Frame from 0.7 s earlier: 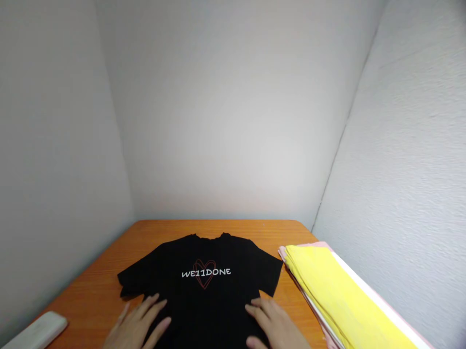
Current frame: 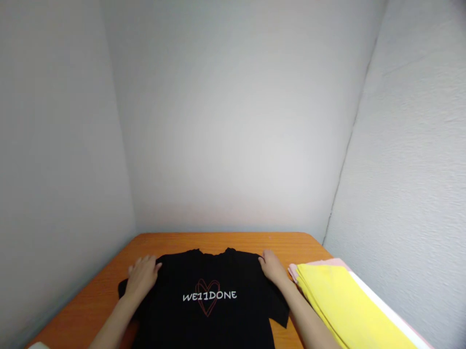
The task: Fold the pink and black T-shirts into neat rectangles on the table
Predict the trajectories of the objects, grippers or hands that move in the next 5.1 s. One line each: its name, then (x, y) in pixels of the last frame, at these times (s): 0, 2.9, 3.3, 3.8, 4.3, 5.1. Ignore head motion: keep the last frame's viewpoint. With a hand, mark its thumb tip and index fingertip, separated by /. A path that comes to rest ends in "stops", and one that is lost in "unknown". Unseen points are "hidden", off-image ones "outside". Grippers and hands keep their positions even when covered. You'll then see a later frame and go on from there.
black T-shirt with heart print: (208, 299) outside (205, 346) (204, 335) (205, 332) (210, 327)
left hand: (158, 263)/(155, 263) outside (141, 307)/(139, 314) (142, 299)/(141, 306) (155, 289)/(154, 291) (163, 286)/(160, 286)
right hand: (262, 258)/(263, 258) outside/(162, 314) (167, 322)/(163, 313) outside/(154, 314) (200, 322)/(211, 278) outside/(193, 300)

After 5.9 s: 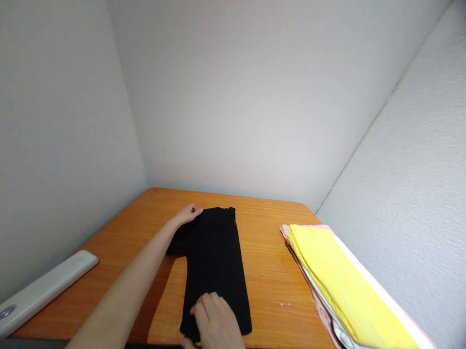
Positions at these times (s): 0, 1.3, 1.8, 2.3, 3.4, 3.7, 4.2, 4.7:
black T-shirt with heart print: (213, 267) (212, 266) (209, 263) (211, 263) (207, 256) (207, 256) (212, 258) (215, 261)
left hand: (202, 209)/(197, 213) (196, 215)/(192, 218) (181, 223)/(179, 221) (205, 237)/(205, 220) (169, 230)/(167, 233) (179, 217)/(177, 222) (209, 215)/(207, 221) (202, 230)/(210, 226)
right hand: (183, 348)/(191, 319) (187, 334)/(190, 336) (225, 320)/(219, 291) (212, 236)/(220, 218) (185, 255)/(192, 220) (188, 261)/(192, 219) (205, 250)/(206, 222) (204, 259)/(198, 239)

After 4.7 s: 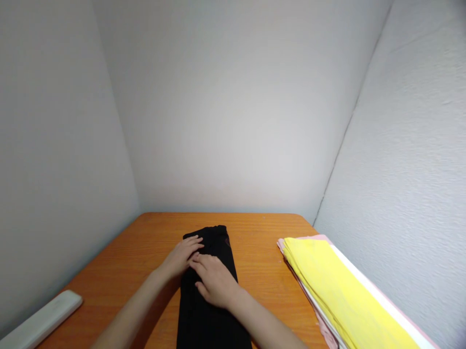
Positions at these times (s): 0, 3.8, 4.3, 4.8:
black T-shirt with heart print: (210, 289) (221, 292) (222, 311) (303, 318)
right hand: (198, 287)/(190, 265) (219, 331)/(224, 296) (235, 347)/(257, 317) (364, 341)/(350, 314)

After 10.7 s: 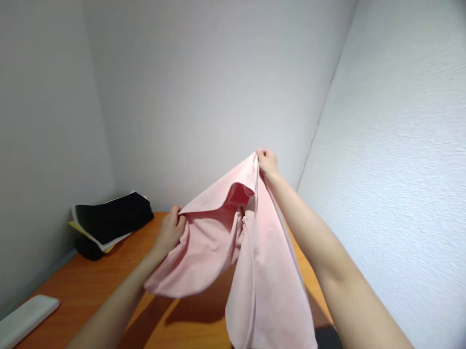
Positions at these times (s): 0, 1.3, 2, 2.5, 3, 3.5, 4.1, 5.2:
black T-shirt with heart print: (88, 249) (88, 249) (88, 249) (88, 249) (88, 249) (91, 245) (99, 243) (99, 243)
pink T-shirt: (248, 247) (241, 291) hidden (255, 280) (232, 247) (228, 245) stops
stack of folded yellow, white and black clothes: (113, 220) (113, 220) (113, 220) (113, 220) (113, 220) (116, 215) (122, 216) (122, 216)
left hand: (183, 217)/(185, 218) (270, 322)/(267, 335) (162, 177)/(163, 182) unknown
right hand: (256, 151)/(256, 159) outside (437, 235)/(441, 227) unknown

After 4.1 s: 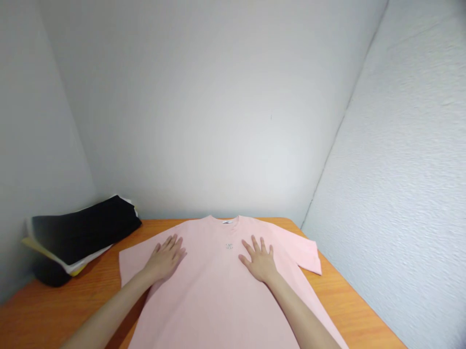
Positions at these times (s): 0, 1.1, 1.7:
left hand: (179, 250)/(178, 239) (195, 253)/(194, 238) outside/(169, 312)

